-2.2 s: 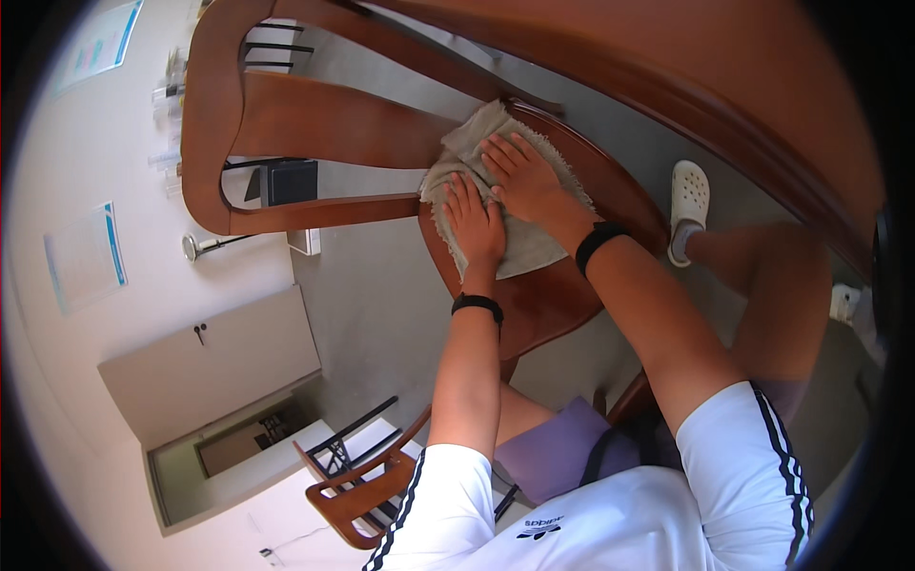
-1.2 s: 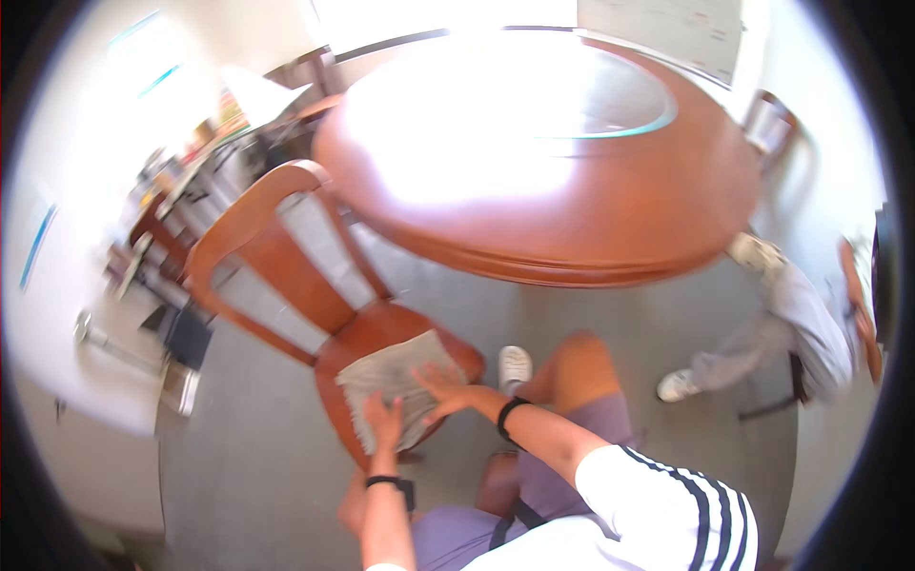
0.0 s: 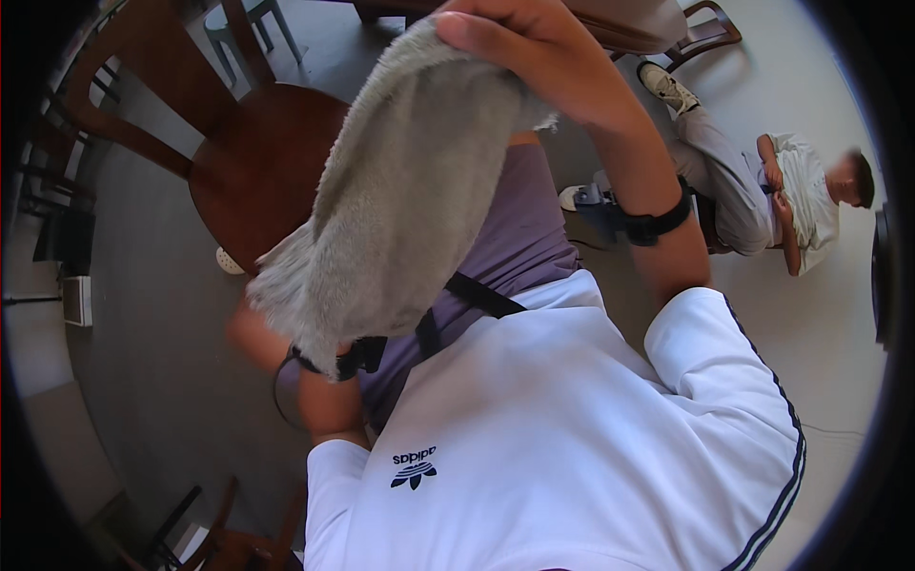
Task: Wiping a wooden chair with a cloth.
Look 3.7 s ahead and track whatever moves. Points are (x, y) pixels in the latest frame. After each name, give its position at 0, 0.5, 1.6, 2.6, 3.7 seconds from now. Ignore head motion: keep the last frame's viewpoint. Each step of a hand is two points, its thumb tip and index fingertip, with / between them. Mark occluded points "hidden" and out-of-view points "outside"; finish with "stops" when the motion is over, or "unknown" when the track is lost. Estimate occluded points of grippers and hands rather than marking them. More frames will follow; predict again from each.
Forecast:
grey cleaning cloth: (400, 193) (150, 242) (313, 244) (134, 265) (420, 244)
left hand: (294, 226)/(340, 190) (184, 270)/(202, 231) (252, 142)/(234, 95) (398, 85)/(364, 51) (478, 270)/(487, 223)
right hand: (438, 35)/(428, 47) (526, 81)/(514, 71) unknown

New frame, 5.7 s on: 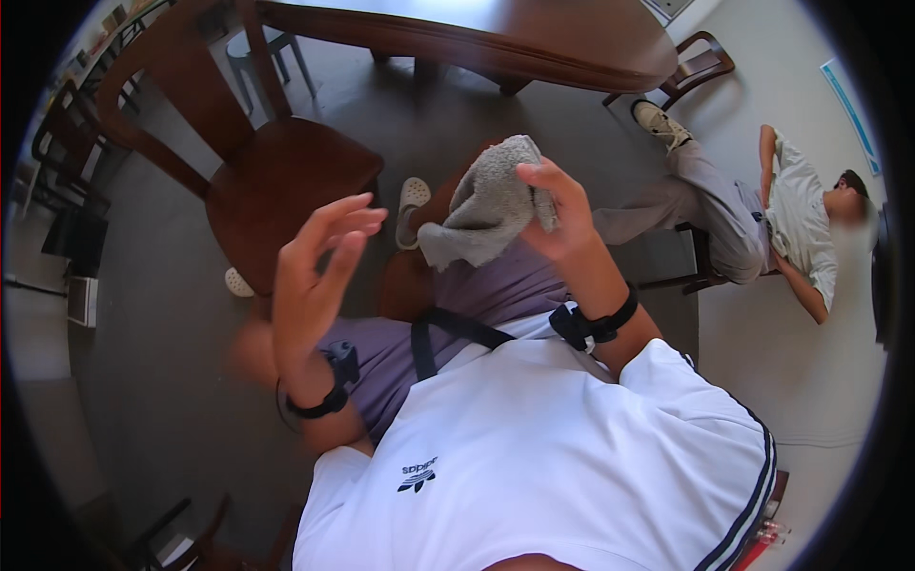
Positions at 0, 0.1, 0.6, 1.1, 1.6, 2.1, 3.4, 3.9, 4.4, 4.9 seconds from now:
grey cleaning cloth: (489, 204) (480, 220) (473, 237) (468, 236) (492, 239) (478, 266) (460, 267) (429, 241) (395, 178) (351, 183)
brown wooden chair: (257, 168) (257, 168) (257, 168) (257, 168) (257, 168) (257, 168) (257, 168) (257, 168) (257, 169) (243, 181)
left hand: (359, 232)/(365, 198) (399, 231)/(392, 185) (415, 242)/(408, 229) (390, 218)/(411, 220) (439, 267)/(447, 205) (429, 251)/(450, 193) (413, 246)/(412, 241) (382, 181)/(380, 168) (302, 252)/(313, 267) (272, 283)/(286, 290)
right hand: (509, 197)/(502, 157) (507, 200)/(494, 163) (549, 160)/(519, 163) (543, 157)/(517, 160) (520, 176)/(488, 187) (518, 224)/(498, 233) (473, 241)/(460, 263) (430, 184)/(430, 211) (379, 135)/(378, 145) (342, 187)/(347, 196)

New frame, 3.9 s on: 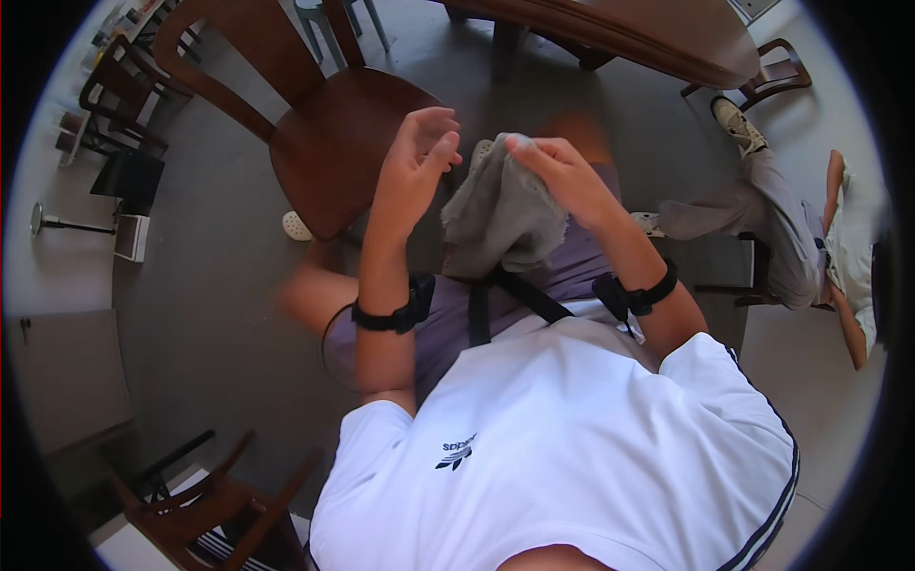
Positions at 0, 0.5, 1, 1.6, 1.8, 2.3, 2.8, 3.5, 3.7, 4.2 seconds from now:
grey cleaning cloth: (500, 211) (467, 143) (421, 143) (377, 231) (383, 244) (424, 88) (423, 115) (420, 157) (417, 179) (466, 144)
brown wooden chair: (320, 117) (325, 121) (310, 131) (291, 154) (291, 154) (294, 177) (298, 153) (327, 148) (325, 149) (311, 103)
left hand: (459, 145)/(458, 132) (365, 206)/(375, 222) (331, 234)/(345, 241) (252, 266)/(259, 283) (242, 268)/(249, 287) (253, 287)/(262, 299) (264, 276)/(275, 281) (244, 245)/(250, 248) (242, 236)/(239, 242) (468, 180)/(463, 146)
right hand: (508, 155)/(505, 181) (454, 98)/(451, 108) (413, 146)/(417, 155) (358, 230)/(368, 245) (359, 240)/(370, 255) (375, 98)/(367, 76) (358, 119)/(337, 110) (391, 160)/(388, 139) (389, 175)/(390, 150) (465, 141)/(428, 103)

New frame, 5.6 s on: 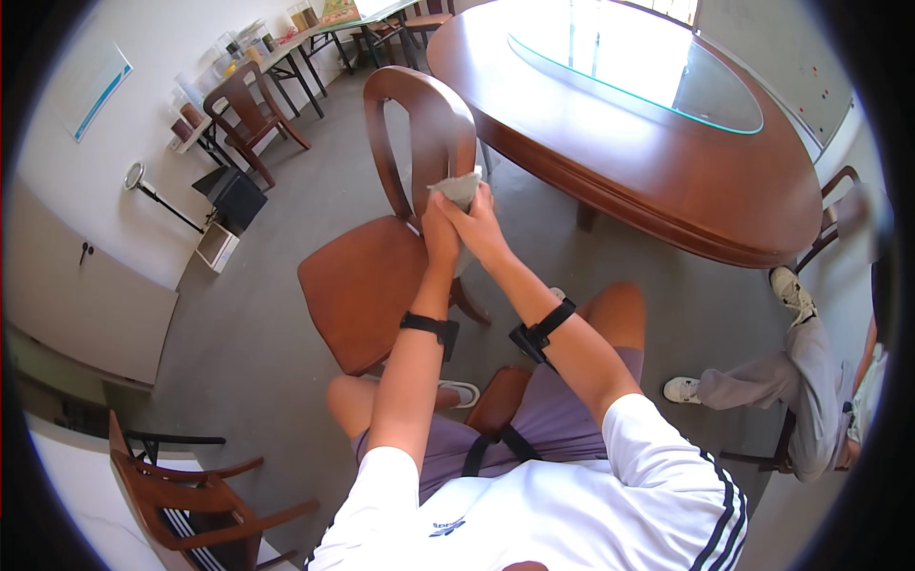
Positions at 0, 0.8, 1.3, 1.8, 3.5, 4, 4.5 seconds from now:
grey cleaning cloth: (460, 193) (449, 191) (435, 199) (428, 196) (419, 208) stops
left hand: (457, 193)/(455, 184) (465, 207)/(451, 189) (446, 198)/(430, 191) (512, 181)/(495, 172) (406, 215)/(412, 198) (404, 213)/(416, 205) (428, 205)/(424, 194)
right hand: (437, 197)/(454, 178) (427, 195)/(434, 182) (425, 201)/(435, 188) unknown

